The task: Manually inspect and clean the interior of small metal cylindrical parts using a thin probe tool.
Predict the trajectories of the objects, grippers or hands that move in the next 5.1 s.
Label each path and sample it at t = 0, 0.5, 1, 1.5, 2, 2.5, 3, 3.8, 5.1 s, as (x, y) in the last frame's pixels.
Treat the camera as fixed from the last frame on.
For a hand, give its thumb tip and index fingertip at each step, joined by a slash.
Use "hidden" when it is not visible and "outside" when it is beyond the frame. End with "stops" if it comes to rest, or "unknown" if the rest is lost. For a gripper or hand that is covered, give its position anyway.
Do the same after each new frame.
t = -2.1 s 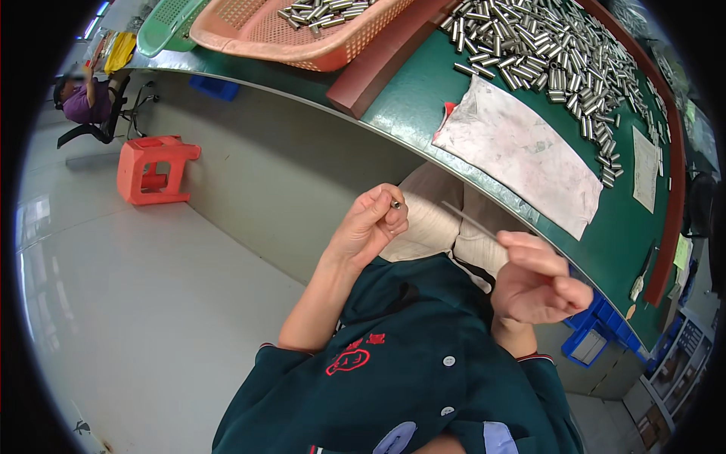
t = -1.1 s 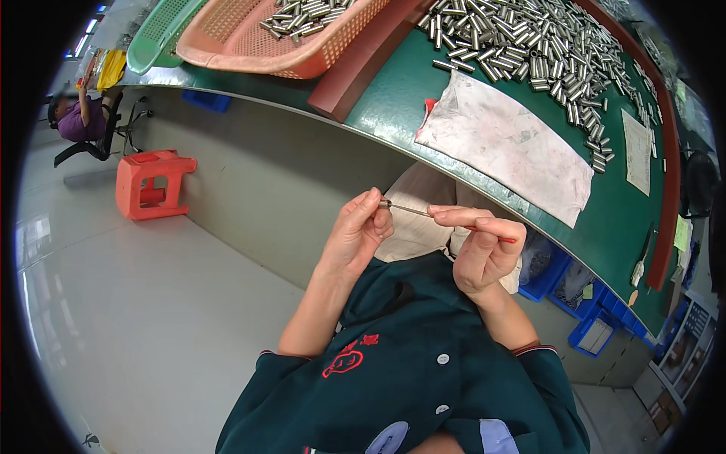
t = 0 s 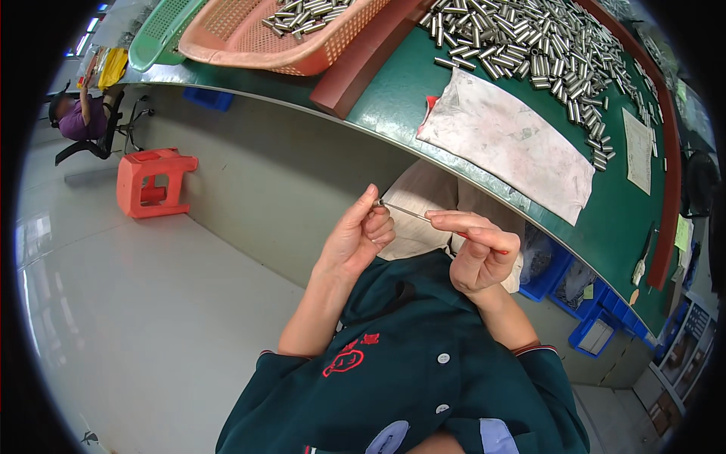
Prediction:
thin metal needle file with red handle: (431, 221) (440, 220) (476, 227) (509, 230) (549, 217) (579, 220) (576, 218) (510, 227) (386, 222)
small metal cylinder: hidden hidden hidden hidden hidden hidden hidden (397, 158) (344, 197)
left hand: (364, 186)/(373, 212) (361, 186)/(367, 211) (373, 194)/(377, 189) (389, 199)/(388, 193) (400, 194)/(392, 196) (279, 5)/(270, 1) (540, 94)/(540, 89) (388, 162)/(389, 157) (336, 200)/(341, 196)
right hand: (474, 247)/(472, 230) (479, 252)/(479, 231) (532, 266)/(530, 241) (577, 276)/(572, 248) (609, 273)/(610, 242) (610, 254)/(607, 236) (598, 240)/(599, 230) (549, 280)/(549, 269) (384, 255)/(400, 234)

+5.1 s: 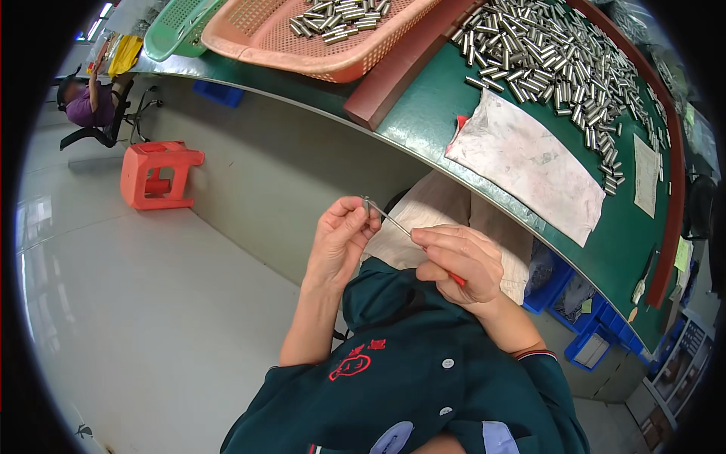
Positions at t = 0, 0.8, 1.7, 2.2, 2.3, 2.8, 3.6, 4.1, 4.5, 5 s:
thin metal needle file with red handle: (413, 237) (408, 238) (393, 242) (428, 233) (433, 230) (433, 227) (425, 229) (426, 229) (429, 234) (414, 241)
right hand: (408, 269)/(427, 250) (416, 272)/(425, 257) (395, 279)/(400, 265) (453, 256)/(454, 239) (461, 246)/(460, 233) (463, 236)/(463, 227) (452, 239)/(454, 230) (457, 242)/(456, 230) (448, 260)/(454, 246) (430, 261)/(438, 249)

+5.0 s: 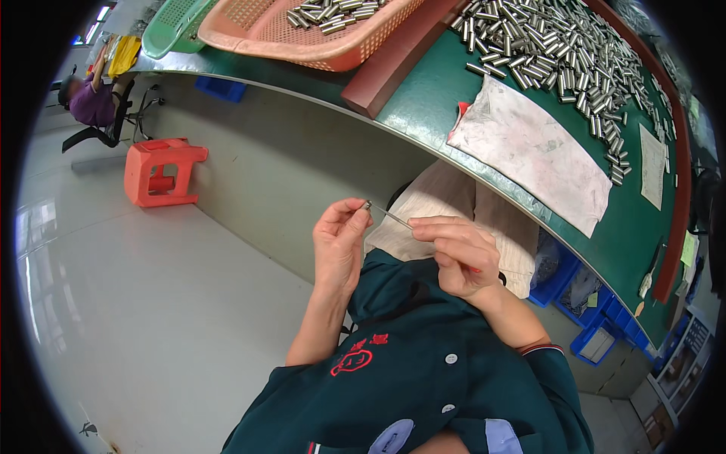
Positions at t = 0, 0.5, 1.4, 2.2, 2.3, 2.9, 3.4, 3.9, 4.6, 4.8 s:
thin metal needle file with red handle: (415, 230) (426, 228) (412, 233) (416, 228) (418, 227) (412, 226) (411, 233) (400, 237) (591, 195) (593, 200)
left hand: (359, 212)/(358, 204) (344, 208)/(358, 206) (351, 213)/(361, 212) (337, 203)/(356, 211) (339, 203)/(358, 213) (341, 209)/(357, 217) (346, 209)/(359, 213) (344, 204)/(351, 203) (485, 144)/(491, 136) (485, 140)/(489, 132)
right hand: (432, 251)/(440, 238) (453, 249)/(455, 236) (417, 253)/(430, 242) (429, 244)/(432, 237) (440, 238)/(437, 234) (427, 246)/(428, 244) (425, 246)/(428, 242) (416, 267)/(414, 257) (612, 223)/(617, 208) (610, 220)/(617, 208)

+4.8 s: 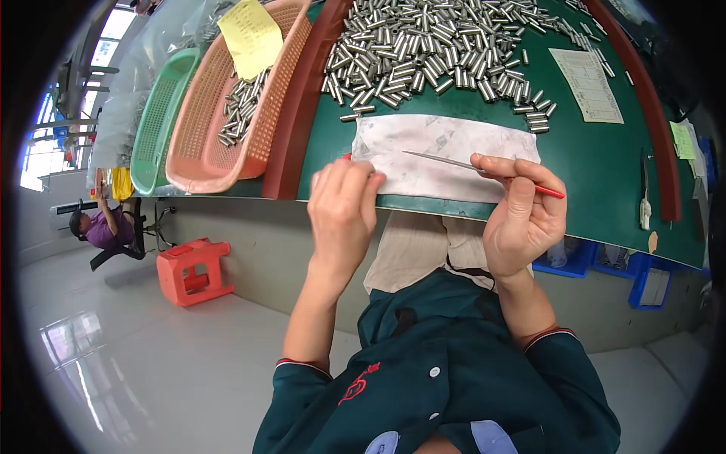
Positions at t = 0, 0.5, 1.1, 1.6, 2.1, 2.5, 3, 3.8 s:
thin metal needle file with red handle: (484, 170) (488, 167) (504, 155) (504, 155) (503, 156) (501, 157) (500, 159) (495, 162)
small metal cylinder: (313, 255) (306, 251) (265, 344) (322, 250) (334, 246) (338, 246) stops
left hand: (361, 178)/(353, 174) (290, 246)/(305, 255) (243, 332)/(281, 334) (307, 243)/(322, 257) (323, 240)/(334, 254) (324, 241)/(336, 253) (328, 242)/(337, 257) (330, 246)/(341, 239)
right hand: (519, 178)/(519, 161) (536, 175)/(529, 154) (551, 164)/(534, 143) (553, 162)/(536, 141) unknown

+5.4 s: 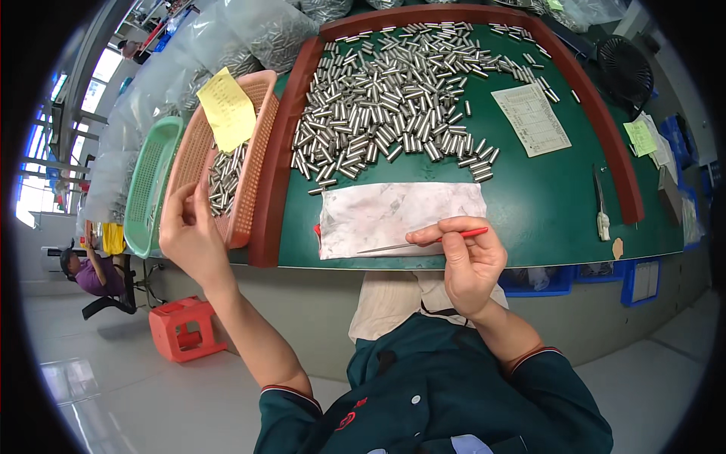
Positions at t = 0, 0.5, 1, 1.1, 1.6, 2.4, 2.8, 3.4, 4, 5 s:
thin metal needle file with red handle: (422, 243) (422, 243) (421, 243) (422, 242) (337, 306) (318, 312) (325, 315) (336, 318) (333, 319) (330, 323)
left hand: (198, 186)/(191, 187) (346, 170)/(340, 165) (344, 168)/(334, 163) (333, 185)/(324, 181) (300, 306)/(312, 301) (308, 311)/(320, 307) (308, 312)/(317, 307) (312, 315)/(317, 310) (300, 312)/(310, 309) (307, 317)/(317, 319)

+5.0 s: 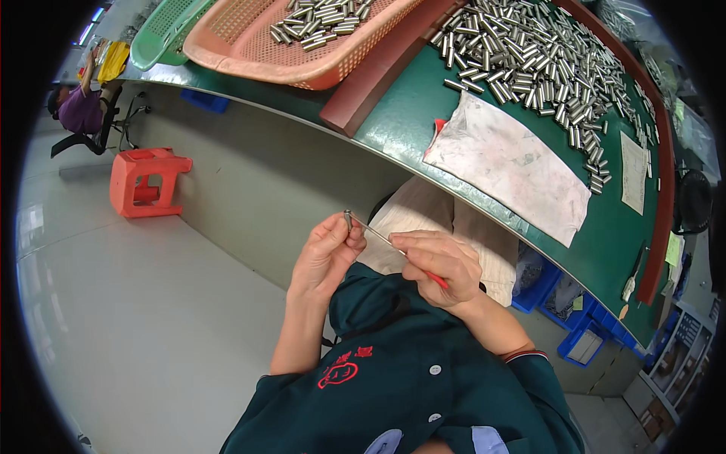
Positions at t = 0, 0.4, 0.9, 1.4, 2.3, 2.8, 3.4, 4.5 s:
thin metal needle file with red handle: (396, 247) (399, 248) (393, 242) (379, 249) (420, 230) (419, 225) (419, 246) (398, 252)
left hand: (341, 221)/(350, 227) (340, 214)/(345, 212) (349, 217)/(346, 210) (352, 219)/(347, 212) (353, 227)/(353, 217) (349, 238)/(349, 232) (345, 232)/(345, 226) (350, 235)/(348, 227)
right hand: (399, 266)/(410, 253) (425, 268)/(424, 271) (413, 258)/(413, 261) (383, 279)/(384, 268) (452, 238)/(451, 231) (456, 217)/(454, 208) (442, 255)/(444, 248) (412, 266)/(422, 264)

